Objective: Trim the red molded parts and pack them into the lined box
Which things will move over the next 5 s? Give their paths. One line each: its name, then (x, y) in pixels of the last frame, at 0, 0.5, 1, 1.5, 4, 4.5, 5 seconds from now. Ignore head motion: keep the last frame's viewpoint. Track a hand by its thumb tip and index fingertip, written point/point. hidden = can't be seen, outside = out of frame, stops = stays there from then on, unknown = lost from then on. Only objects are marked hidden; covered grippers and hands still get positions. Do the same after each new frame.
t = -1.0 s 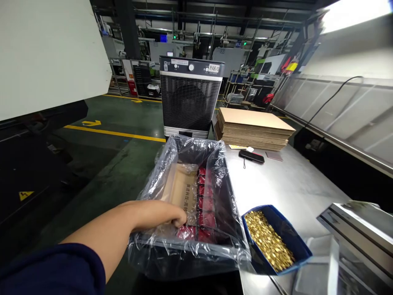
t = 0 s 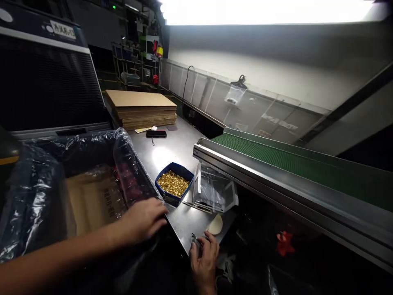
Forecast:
small silver metal clippers: (196, 242) (204, 234) (206, 236) (205, 238) (205, 238) (203, 243) (213, 253)
left hand: (164, 220)/(166, 215) outside/(194, 244) (194, 289)/(197, 291) outside unknown
right hand: (196, 243)/(198, 239) (204, 236)/(205, 232) (205, 238)/(206, 231) (230, 253)/(229, 252) (207, 252)/(204, 253) (209, 245)/(209, 242) (219, 261)/(217, 270)

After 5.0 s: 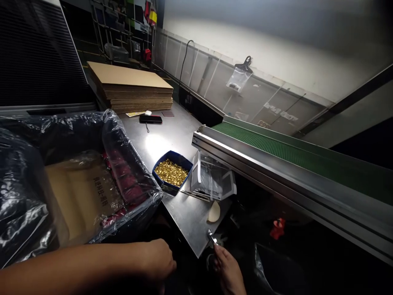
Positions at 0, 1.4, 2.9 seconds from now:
small silver metal clippers: (212, 238) (209, 237) (202, 230)
left hand: (162, 289)/(168, 272) outside/(168, 271) (181, 256)/(181, 239)
right hand: (218, 244)/(215, 251) (214, 242)/(212, 247) (207, 233)/(207, 239)

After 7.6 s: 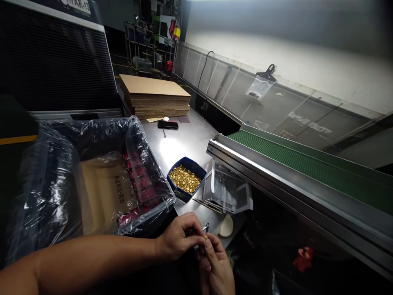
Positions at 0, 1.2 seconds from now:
left hand: (207, 242)/(202, 240) (208, 251)/(208, 244)

